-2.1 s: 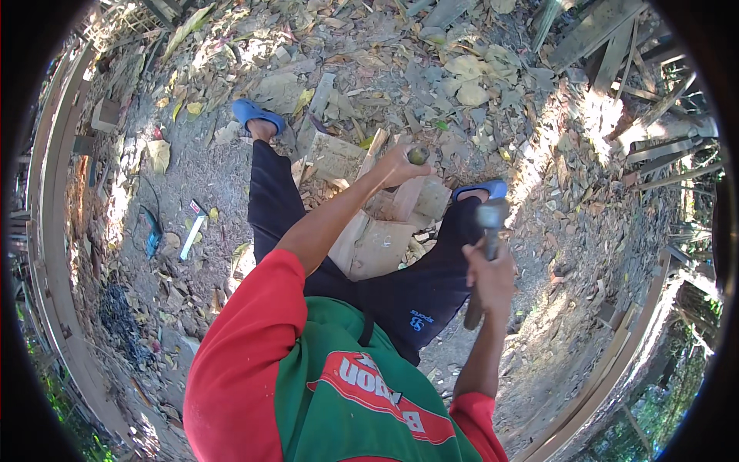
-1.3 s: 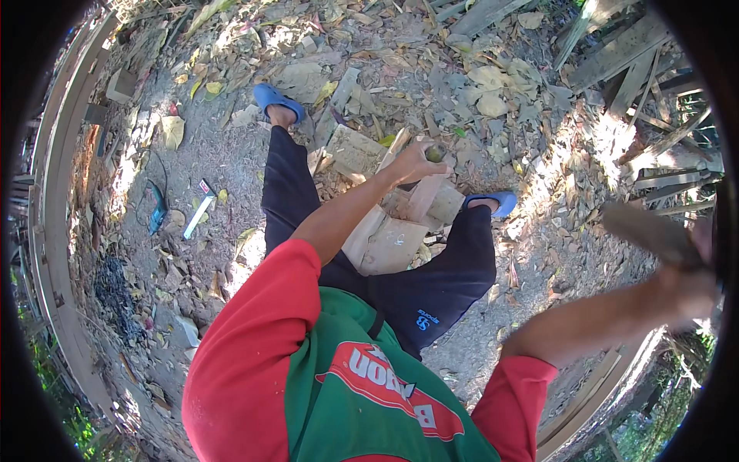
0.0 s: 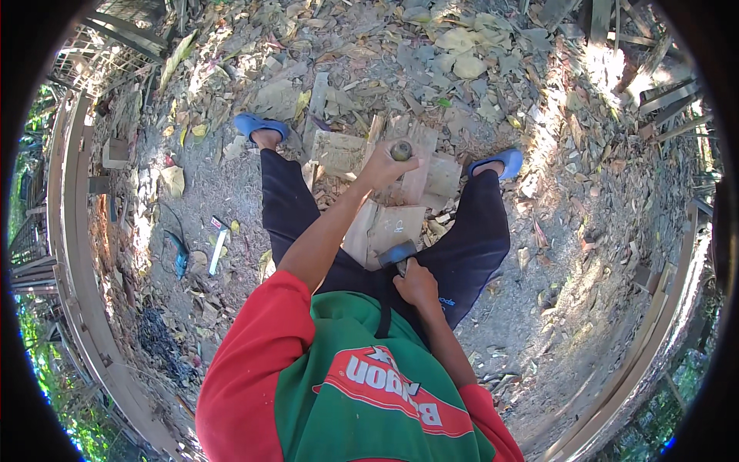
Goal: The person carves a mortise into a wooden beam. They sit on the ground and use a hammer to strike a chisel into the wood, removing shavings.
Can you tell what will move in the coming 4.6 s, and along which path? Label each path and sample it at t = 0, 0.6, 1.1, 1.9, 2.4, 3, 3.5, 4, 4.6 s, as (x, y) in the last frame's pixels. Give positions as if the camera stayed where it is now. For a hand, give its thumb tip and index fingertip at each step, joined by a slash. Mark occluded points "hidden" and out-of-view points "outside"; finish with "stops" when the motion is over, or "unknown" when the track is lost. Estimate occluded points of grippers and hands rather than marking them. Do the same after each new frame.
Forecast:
short sledge hammer with wooden handle: (402, 264) (490, 245) hidden (446, 263) (686, 348) (708, 313) (420, 264) (403, 271) (403, 271)
wood chisel with olive handle: (400, 155) (406, 169) (417, 173) (409, 163) (409, 165) (422, 171) (416, 174) (360, 120) (377, 153)
left hand: (421, 163)/(411, 161) (425, 184)/(423, 167) (431, 190)/(432, 169) (423, 175)/(419, 169) (423, 180)/(422, 169) (432, 190)/(436, 173) (428, 191)/(424, 175) (367, 99)/(367, 104) (388, 140)/(383, 144)
right hand: (398, 277)/(409, 269) (479, 247)/(486, 236) (685, 234)/(685, 212) (430, 268)/(437, 269) (689, 319)/(694, 308) (543, 200)/(550, 197) (418, 282)/(427, 274) (405, 288)/(415, 277) (405, 289)/(415, 276)

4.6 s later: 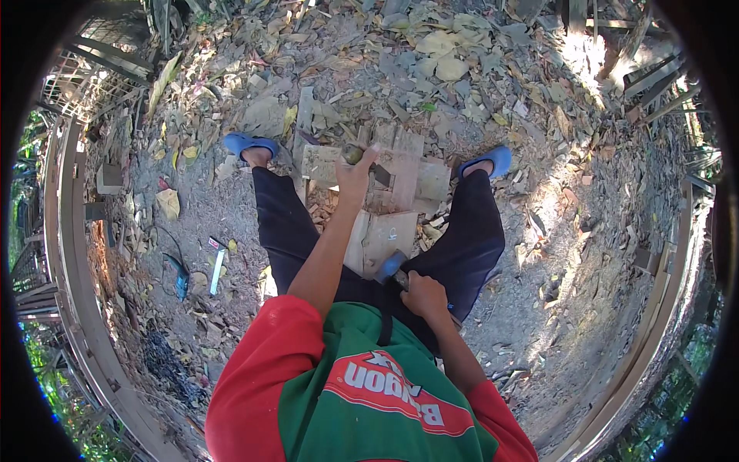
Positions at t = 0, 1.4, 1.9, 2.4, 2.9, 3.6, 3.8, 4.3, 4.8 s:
short sledge hammer with wooden handle: (401, 277) (406, 256) (398, 262) (406, 262) (461, 259) (429, 231) (494, 310) (439, 255) (437, 282)
wood chisel with olive handle: (365, 163) (360, 173) (348, 125) (393, 213) (389, 213) (400, 202) (395, 205) (379, 198) (392, 208)
left hand: (375, 149)/(370, 153) (365, 157)/(361, 164) (328, 109)/(333, 111) (402, 232)/(402, 219) (397, 233)/(399, 220) (407, 196)/(410, 184) (405, 219)/(408, 204) (399, 205)/(397, 193) (400, 224)/(405, 209)
right hand: (404, 294)/(413, 281) (406, 273)/(416, 268) (401, 280)/(411, 272) (406, 281)/(416, 273) (449, 273)/(457, 268) (421, 220)/(433, 211) (449, 298)/(464, 287) (427, 264)/(438, 251) (423, 288)/(433, 275)

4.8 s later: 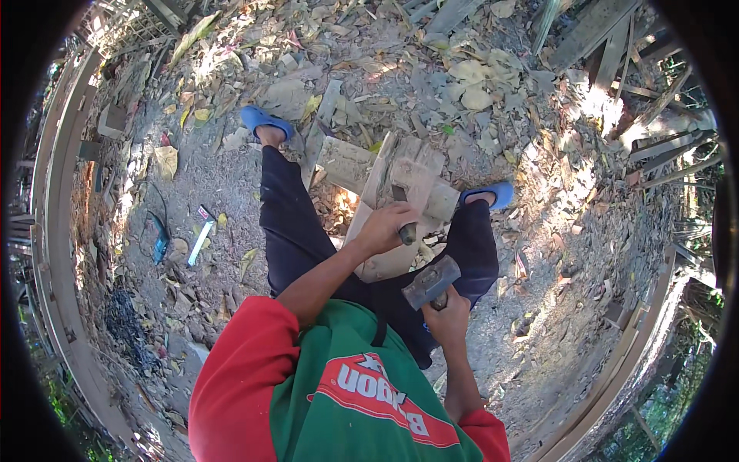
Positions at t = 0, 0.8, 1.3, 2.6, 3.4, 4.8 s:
short sledge hammer with wooden handle: (436, 296) (460, 299) (426, 247) (386, 283) hidden hidden
wood chisel with olive handle: (404, 217) (406, 216) (404, 209) (403, 213) (402, 215) (435, 163)
left hand: (408, 235)/(416, 221) (411, 231)/(416, 219) (409, 232)/(416, 219) (409, 232)/(413, 222) (410, 231)/(413, 223) (437, 181)/(438, 164)
right hand: (422, 299)/(433, 289) (443, 304)/(450, 292) (423, 251)/(433, 238) (388, 298)/(398, 288) unknown

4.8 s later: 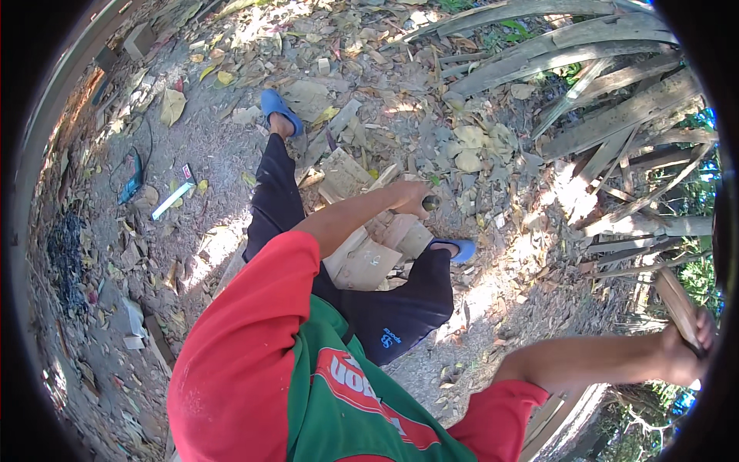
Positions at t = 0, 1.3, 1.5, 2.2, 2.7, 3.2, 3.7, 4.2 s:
short sledge hammer with wooden handle: (691, 326) (372, 285) (372, 286) (371, 286) (459, 267) (449, 220) (703, 332) (438, 283)
wood chisel with olive handle: (426, 202) (412, 197) (413, 198) (412, 196) (417, 200) (421, 202) (427, 203) (425, 227)
left hand: (423, 217)/(428, 204) (418, 210)/(416, 201) (419, 211)/(417, 202) (416, 208)/(417, 199) (424, 213)/(423, 202) (422, 225)/(430, 206) (427, 218)/(428, 202) (424, 240)/(436, 226)

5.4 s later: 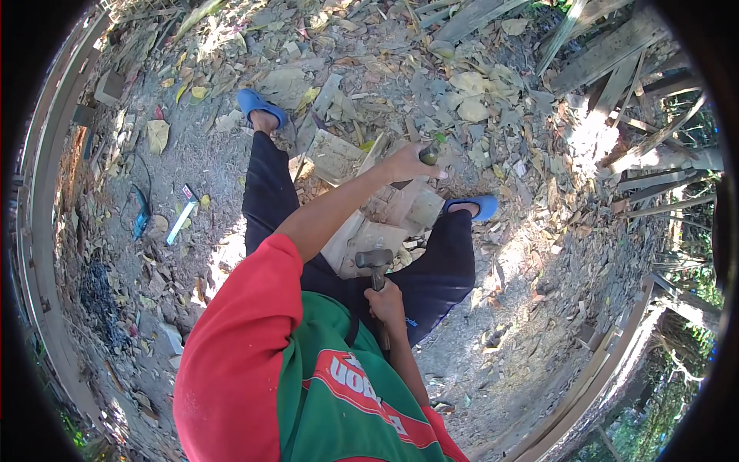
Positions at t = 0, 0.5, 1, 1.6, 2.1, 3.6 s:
short sledge hammer with wooden handle: (378, 277) (378, 278) (378, 278) (676, 247) (507, 240) (501, 246)
left hand: (442, 175)/(432, 166) (444, 169)/(434, 155) (442, 178)/(434, 156) (447, 192)/(444, 169) (447, 168)/(438, 156) (440, 178)/(430, 168)

